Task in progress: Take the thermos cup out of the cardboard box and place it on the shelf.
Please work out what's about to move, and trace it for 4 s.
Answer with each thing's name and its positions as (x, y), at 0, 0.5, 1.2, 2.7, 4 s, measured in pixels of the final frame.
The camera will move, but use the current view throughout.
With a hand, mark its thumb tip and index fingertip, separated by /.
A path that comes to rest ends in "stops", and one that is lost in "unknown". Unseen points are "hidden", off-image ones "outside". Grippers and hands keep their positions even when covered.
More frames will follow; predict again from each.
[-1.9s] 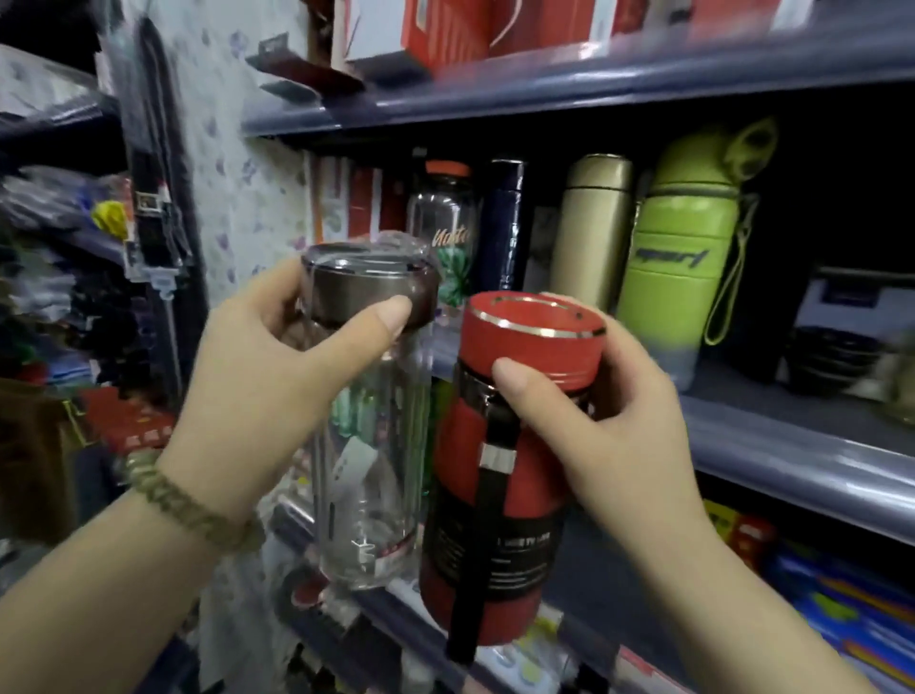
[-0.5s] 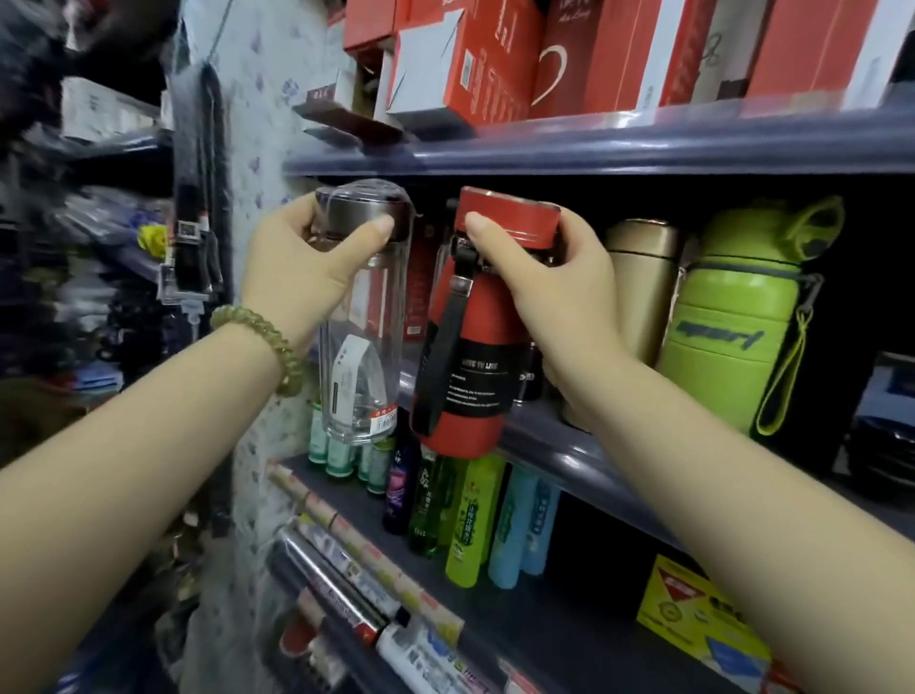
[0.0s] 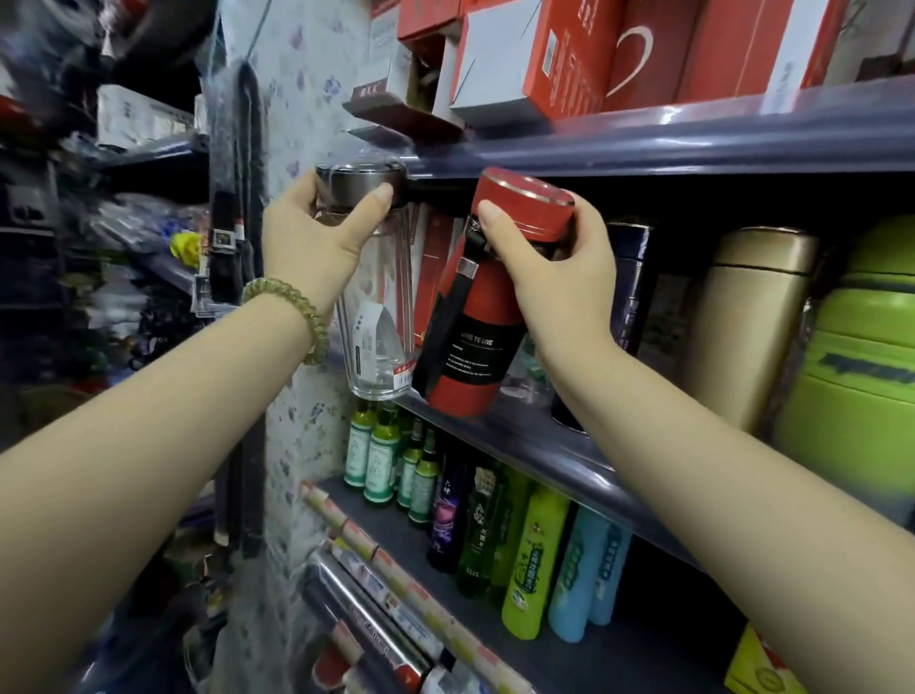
clear glass bottle with silver lid: (372, 283) (358, 280) (374, 262) (400, 281) (410, 283)
red thermos with black label: (490, 296) (449, 282) (431, 286) (452, 292) (460, 298)
left hand: (390, 181)/(366, 188) (368, 211)/(346, 197) (392, 207)/(367, 190) (418, 292)/(384, 251) (641, 354)/(624, 312)
right hand: (485, 208)/(533, 189) (435, 231)/(492, 203) (405, 236)/(457, 213) (422, 302)/(491, 274) (662, 371)/(722, 316)

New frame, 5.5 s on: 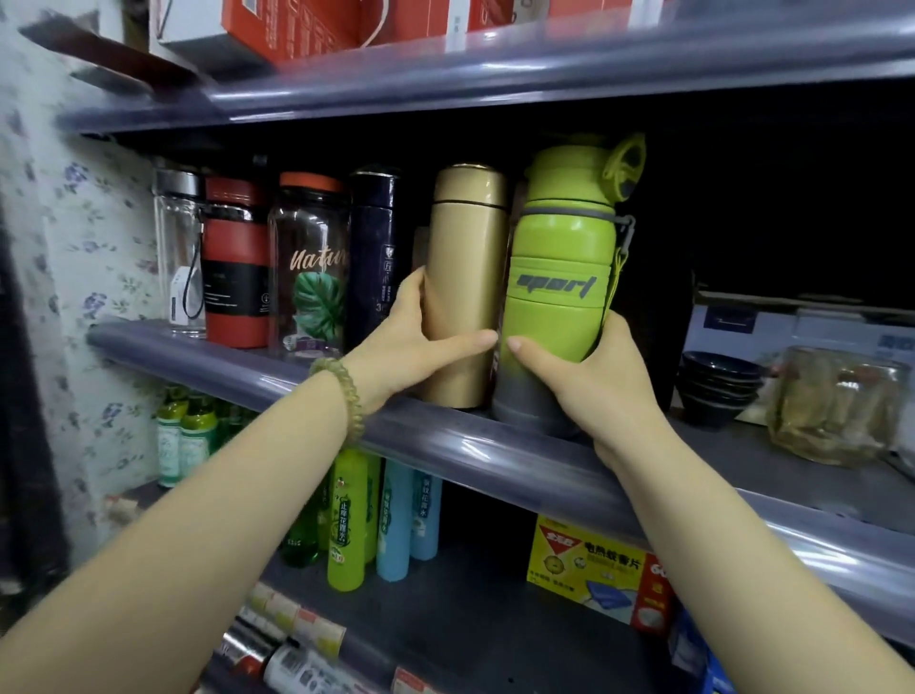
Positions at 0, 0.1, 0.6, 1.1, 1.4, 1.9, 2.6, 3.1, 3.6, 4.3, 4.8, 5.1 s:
left hand: (499, 339)/(439, 274) (499, 322)/(422, 271) (479, 335)/(454, 284) (455, 346)/(458, 290) (463, 341)/(462, 293) (454, 323)/(464, 296) (454, 324)/(461, 296) (317, 285)/(314, 260) (312, 305)/(262, 251) (322, 326)/(290, 263) (306, 332)/(318, 289) (304, 332)/(319, 289)
right hand: (503, 341)/(559, 309) (503, 340)/(559, 307) (510, 344)/(554, 310) (514, 346)/(553, 312) (516, 347)/(552, 312) (512, 346)/(553, 310) (510, 346)/(546, 308) (396, 315)/(450, 247) (343, 321)/(403, 306) (340, 333)/(387, 312) (341, 336)/(396, 312) (342, 338)/(396, 314)

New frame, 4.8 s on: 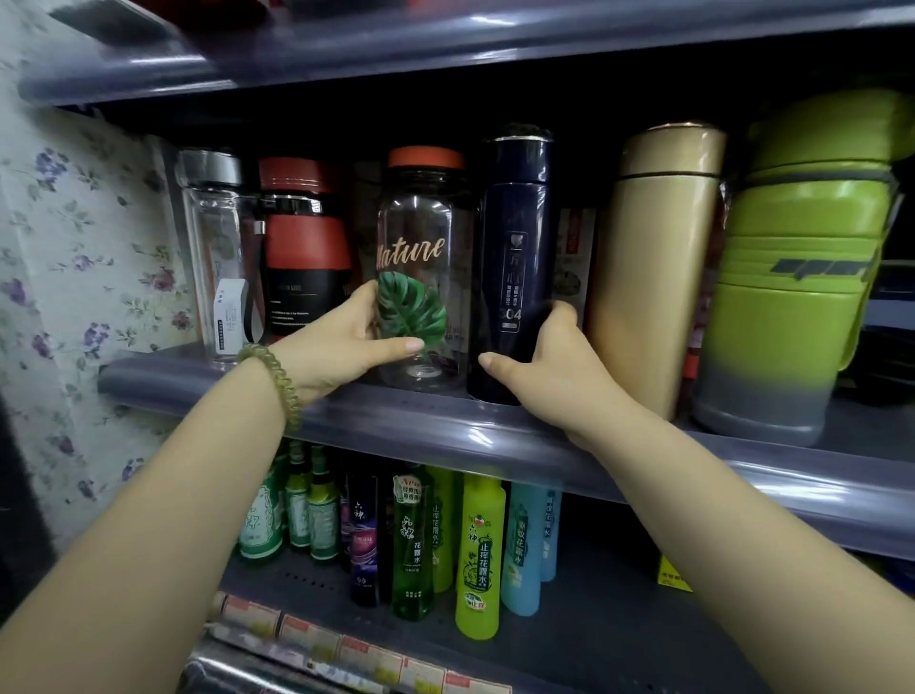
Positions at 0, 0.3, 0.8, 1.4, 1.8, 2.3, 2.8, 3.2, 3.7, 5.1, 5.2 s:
left hand: (419, 347)/(413, 292) (416, 347)/(411, 292) (414, 351)/(395, 276) (218, 300)/(183, 270) (239, 297)/(183, 264) (248, 315)/(221, 291) (260, 324)/(210, 278) (257, 316)/(213, 273) (240, 319)/(230, 288) (238, 302)/(209, 283) (228, 299)/(183, 272)
right hand: (481, 350)/(529, 312) (482, 352)/(531, 315) (486, 346)/(571, 267) (256, 334)/(317, 256) (272, 331)/(360, 276) (269, 334)/(350, 291) (274, 331)/(350, 286) (266, 333)/(352, 276) (251, 337)/(339, 279) (254, 342)/(351, 286) (250, 334)/(360, 270)

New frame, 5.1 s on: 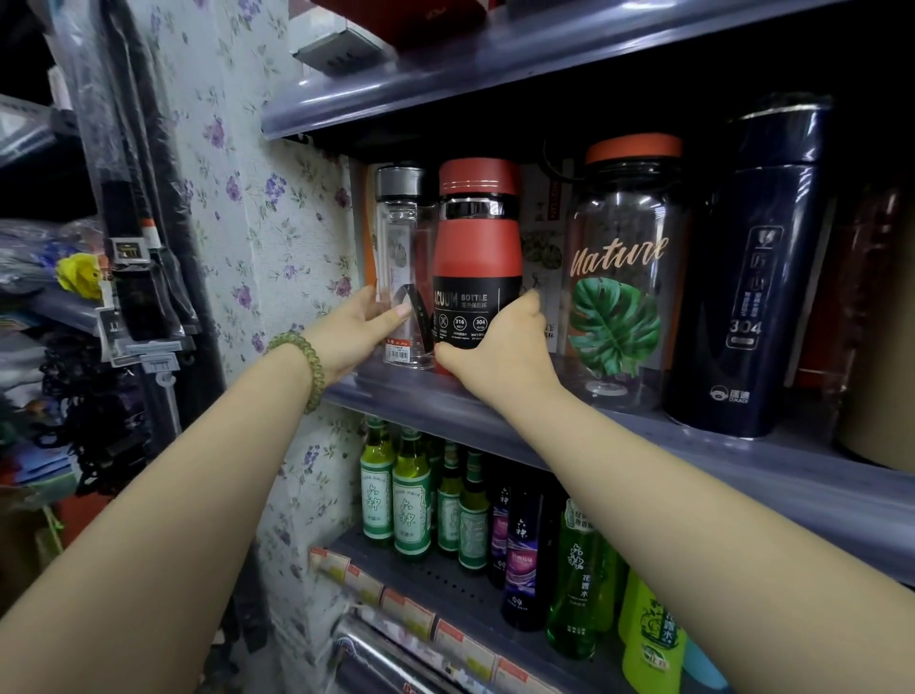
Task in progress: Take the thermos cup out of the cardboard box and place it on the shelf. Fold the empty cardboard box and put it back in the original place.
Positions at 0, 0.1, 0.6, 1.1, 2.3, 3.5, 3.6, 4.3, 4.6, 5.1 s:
left hand: (416, 307)/(385, 289) (409, 304)/(366, 279) (342, 360)/(325, 330) outside outside outside outside outside unknown
right hand: (435, 347)/(523, 292) (434, 339)/(537, 275) (435, 379)/(473, 299) outside/(391, 692) outside outside outside outside outside outside

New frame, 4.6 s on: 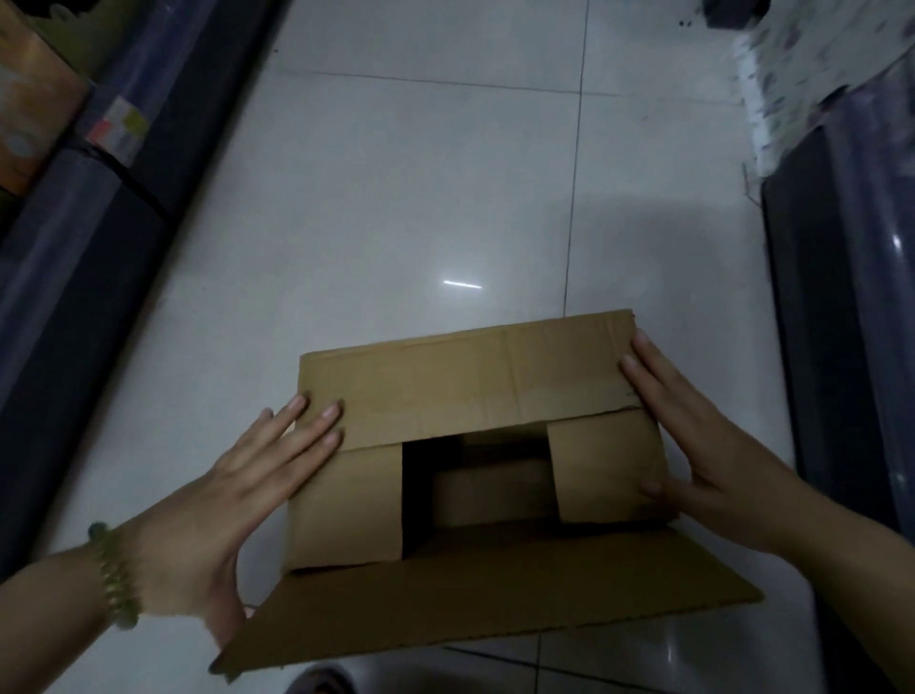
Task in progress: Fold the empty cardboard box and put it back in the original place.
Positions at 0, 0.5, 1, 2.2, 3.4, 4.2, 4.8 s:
brown cardboard box: (479, 446) (475, 440) (467, 427) (655, 181) hidden hidden hidden
right hand: (628, 476)/(626, 350) (632, 437)/(617, 377) (611, 458)/(626, 361) unknown

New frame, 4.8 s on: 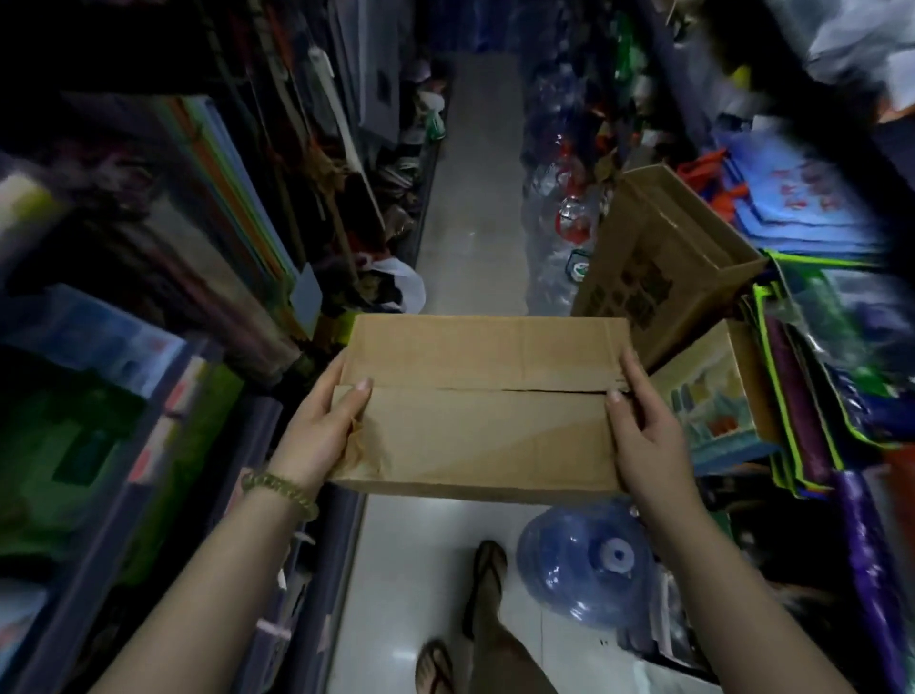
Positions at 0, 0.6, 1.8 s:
brown cardboard box: (482, 401) (459, 345) (445, 452)
left hand: (374, 372)/(360, 337) (401, 338)/(390, 330) (403, 453)/(399, 437)
right hand: (612, 387)/(628, 343) (507, 343)/(524, 322) (474, 457)/(487, 435)

